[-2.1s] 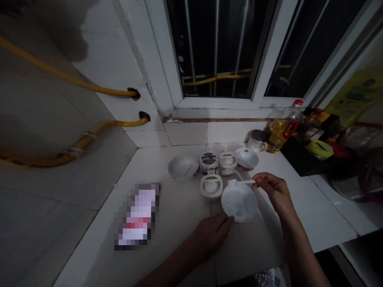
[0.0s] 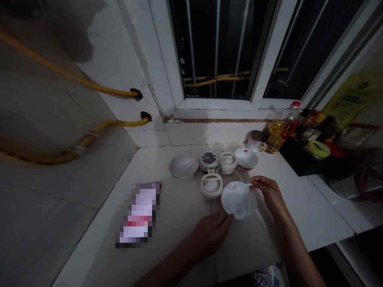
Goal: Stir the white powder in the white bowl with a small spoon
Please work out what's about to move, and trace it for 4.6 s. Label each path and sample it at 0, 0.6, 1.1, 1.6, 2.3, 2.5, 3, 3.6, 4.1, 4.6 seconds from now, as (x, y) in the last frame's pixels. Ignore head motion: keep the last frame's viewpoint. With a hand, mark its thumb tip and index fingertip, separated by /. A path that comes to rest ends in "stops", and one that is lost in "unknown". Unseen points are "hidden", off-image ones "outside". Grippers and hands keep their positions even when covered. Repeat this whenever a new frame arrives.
small white plastic spoon: (244, 186) (225, 182) (224, 184) (233, 183) (246, 200) (245, 196) (244, 198) (246, 195) (246, 192) (247, 191)
right hand: (251, 180)/(250, 182) (242, 188)/(228, 185) (239, 189)/(225, 188) (250, 184)/(243, 187) (252, 192)/(249, 199) (252, 188)/(250, 196) (251, 191)/(247, 197) (253, 187)/(252, 192) (254, 185)/(253, 189) (255, 185)/(255, 189)

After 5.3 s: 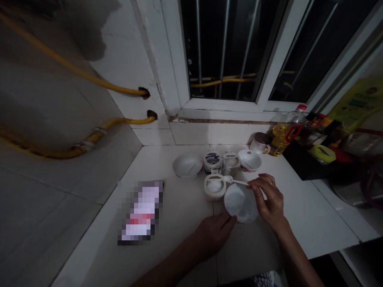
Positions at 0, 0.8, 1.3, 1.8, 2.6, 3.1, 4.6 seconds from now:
small white plastic spoon: (238, 182) (245, 204) (252, 195) (250, 189) (240, 185) (245, 206) (249, 196)
right hand: (255, 188)/(248, 187) (252, 198)/(250, 206) (260, 190)/(259, 194) (257, 184)/(257, 188) (254, 186)/(250, 190) (250, 199)/(248, 206) (256, 191)/(255, 195)

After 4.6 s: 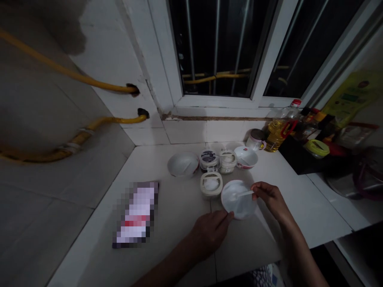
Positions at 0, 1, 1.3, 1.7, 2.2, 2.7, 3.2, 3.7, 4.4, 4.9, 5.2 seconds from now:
small white plastic spoon: (245, 193) (238, 181) (250, 195) (253, 201) (250, 208) (245, 210) (247, 206) (249, 200) (243, 203) (250, 197) (250, 198)
right hand: (252, 187)/(251, 192) (255, 185)/(248, 184) (259, 192)/(254, 195) (263, 196)/(258, 201) (264, 205)/(255, 210) (256, 208)/(248, 216) (254, 201)/(253, 211) (258, 192)/(258, 201) (249, 198)/(247, 205) (259, 190)/(260, 199) (259, 191)/(261, 201)

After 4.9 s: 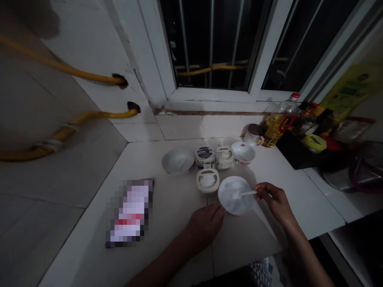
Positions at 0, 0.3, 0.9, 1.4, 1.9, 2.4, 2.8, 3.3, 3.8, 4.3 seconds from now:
small white plastic spoon: (247, 193) (247, 194) (247, 193) (232, 175) (241, 183) (237, 196) (242, 190) (245, 189) (246, 190) (247, 192)
right hand: (256, 186)/(258, 195) (257, 187)/(258, 197) (255, 188)/(258, 196) (246, 176)/(242, 178) (252, 182)/(249, 188) (242, 191)/(240, 199) (252, 183)/(254, 194) (253, 184)/(254, 191) (256, 184)/(255, 190) (257, 186)/(256, 193)

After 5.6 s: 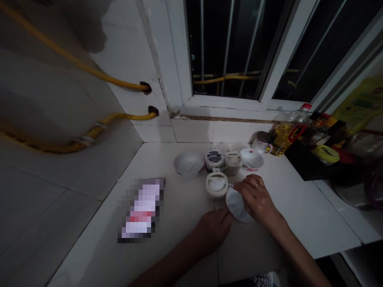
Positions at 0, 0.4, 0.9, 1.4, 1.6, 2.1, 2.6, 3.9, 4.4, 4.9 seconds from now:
small white plastic spoon: (231, 185) (231, 187) (250, 195) (251, 199) (248, 207) (256, 201) (257, 201) (230, 182) (226, 190) (226, 188)
right hand: (243, 190)/(230, 189) (244, 193)/(230, 190) (260, 195)/(254, 195) (264, 200)/(255, 202) (256, 205)/(250, 210) (266, 196)/(263, 201) (267, 197)/(265, 204) (244, 188)/(231, 186) (237, 194)/(228, 192) (239, 191)/(227, 190)

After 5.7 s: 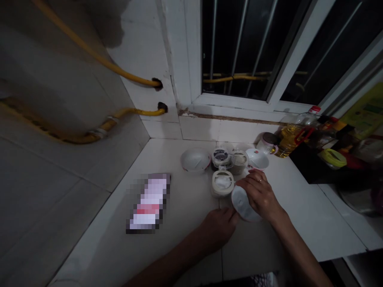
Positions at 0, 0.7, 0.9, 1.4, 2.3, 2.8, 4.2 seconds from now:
small white plastic spoon: (233, 183) (232, 185) (232, 183) (232, 187) (245, 180) (252, 196) (252, 211)
left hand: (233, 220)/(236, 221) (233, 220)/(235, 221) (234, 220)/(236, 220) (233, 220)/(236, 222) (234, 220)/(236, 220) (231, 215)/(230, 212) (241, 219)/(235, 194)
right hand: (247, 186)/(235, 186) (244, 185)/(233, 186) (244, 186)/(232, 186) (245, 191)/(232, 188) (260, 185)/(255, 184) (262, 198)/(253, 198) (264, 214)/(253, 211)

